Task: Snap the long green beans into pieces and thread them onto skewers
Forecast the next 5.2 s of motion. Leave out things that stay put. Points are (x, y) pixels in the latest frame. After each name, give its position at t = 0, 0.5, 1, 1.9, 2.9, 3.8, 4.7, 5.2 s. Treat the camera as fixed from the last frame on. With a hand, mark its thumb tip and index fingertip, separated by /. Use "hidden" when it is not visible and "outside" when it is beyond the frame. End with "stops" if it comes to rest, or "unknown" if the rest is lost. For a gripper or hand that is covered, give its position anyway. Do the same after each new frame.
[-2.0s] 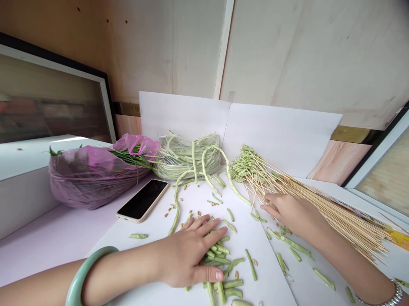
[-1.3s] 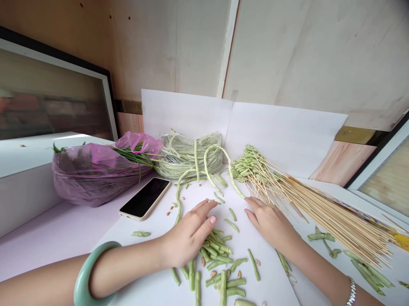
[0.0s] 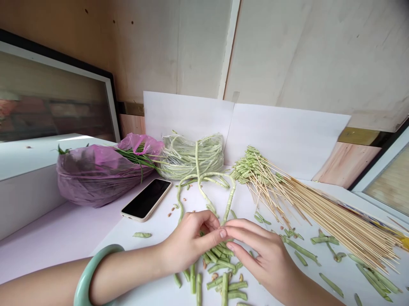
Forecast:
long green bean: (232, 190) (242, 197) (245, 200) (248, 204) (246, 205) (250, 206) (249, 220) (234, 201)
left hand: (230, 231)/(222, 237) (228, 245)/(229, 250) (232, 252)/(222, 253) (233, 264)/(210, 260) (236, 264)/(211, 261) (229, 250)/(218, 263) outside (219, 211)/(221, 234)
right hand: (234, 240)/(220, 237) (232, 235)/(226, 232) (236, 242)/(230, 254) (236, 245)/(236, 257) (230, 250)/(242, 270) (236, 246)/(239, 269) outside (251, 237)/(223, 219)

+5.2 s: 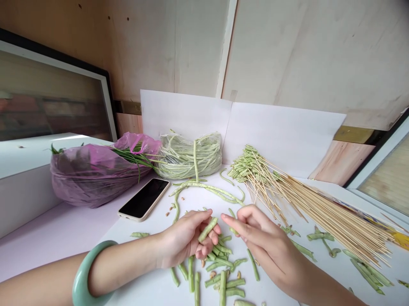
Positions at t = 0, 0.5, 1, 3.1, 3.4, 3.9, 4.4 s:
long green bean: (231, 199) (236, 199) (232, 199) (235, 221) (235, 216) (233, 209) (234, 208)
handful of green bean pieces: (208, 229) (217, 228) (215, 232) hidden (215, 266) (217, 258) (209, 223)
left hand: (216, 209)/(219, 231) (213, 241)/(225, 236) (215, 220)/(233, 250) unknown
right hand: (248, 235)/(221, 217) (236, 230)/(228, 232) (236, 227)/(228, 235) outside (227, 277)/(247, 285) (242, 234)/(260, 248) (240, 231)/(230, 232)

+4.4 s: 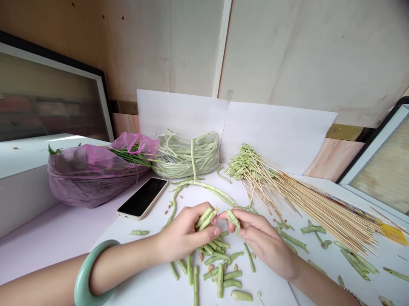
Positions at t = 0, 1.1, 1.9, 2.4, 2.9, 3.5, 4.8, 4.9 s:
long green bean: (230, 204) (232, 206) (235, 215) (235, 221) (224, 205) (231, 208) (231, 225) (232, 226)
handful of green bean pieces: (206, 219) (211, 226) (213, 250) (206, 305) (204, 224) (209, 234) (211, 291) (212, 270)
left hand: (220, 231)/(211, 230) (229, 246)/(218, 238) (230, 274)/(209, 270) outside (214, 208)/(215, 227) (229, 247)/(220, 250) (228, 302)/(207, 303) (228, 302)/(207, 303)
right hand: (236, 226)/(227, 227) (231, 230)/(225, 223) (225, 255)/(236, 274) (231, 280)/(253, 296) (239, 225)/(215, 220) (227, 238)/(227, 235) (228, 276)/(250, 283) (227, 270)/(246, 278)

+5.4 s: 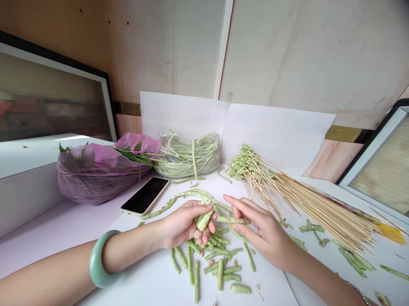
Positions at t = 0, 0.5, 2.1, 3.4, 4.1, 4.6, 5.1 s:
long green bean: (234, 220) (233, 237) (242, 228) (239, 243) (247, 217) (244, 239) (250, 223)
handful of green bean pieces: (205, 216) (213, 236) (214, 277) (214, 235) (217, 243) (215, 258) (212, 276)
left hand: (217, 206)/(218, 220) (231, 232)/(227, 248) outside/(207, 286) (227, 258)/(214, 254) (233, 285)/(219, 274) unknown
right hand: (236, 222)/(221, 200) (229, 243)/(227, 238) (231, 285)/(260, 281) (221, 240)/(233, 243) (221, 263)/(244, 275) outside (234, 268)/(264, 281)

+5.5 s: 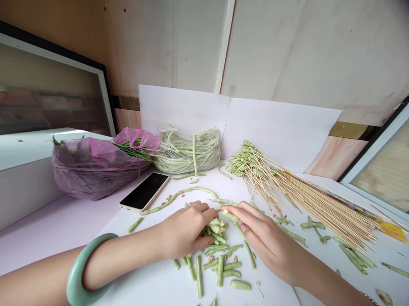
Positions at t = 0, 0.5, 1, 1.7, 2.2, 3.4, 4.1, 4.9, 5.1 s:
long green bean: (235, 219) (234, 230) (233, 244) (242, 253) (227, 246) (250, 276) (229, 238) (239, 262) (241, 268)
left hand: (214, 242)/(217, 226) (232, 252)/(225, 222) (235, 255)/(216, 256) (236, 282)/(202, 274) (228, 214)/(220, 246) unknown
right hand: (244, 226)/(221, 210) (233, 231)/(230, 228) (231, 242)/(228, 252) (240, 250)/(237, 262) (234, 240)/(215, 233) (239, 268)/(263, 293) (238, 236)/(221, 230) unknown

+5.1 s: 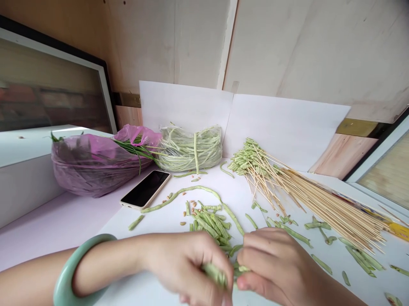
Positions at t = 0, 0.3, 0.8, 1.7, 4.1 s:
long green bean: (244, 270) (236, 241) (245, 249) (246, 288) (254, 294)
handful of green bean pieces: (210, 230) (209, 229) (213, 243) hidden (208, 292)
right hand: (239, 270)/(253, 282) (249, 246)/(223, 236) (232, 251)/(236, 254) (249, 298)/outside (249, 304)/outside

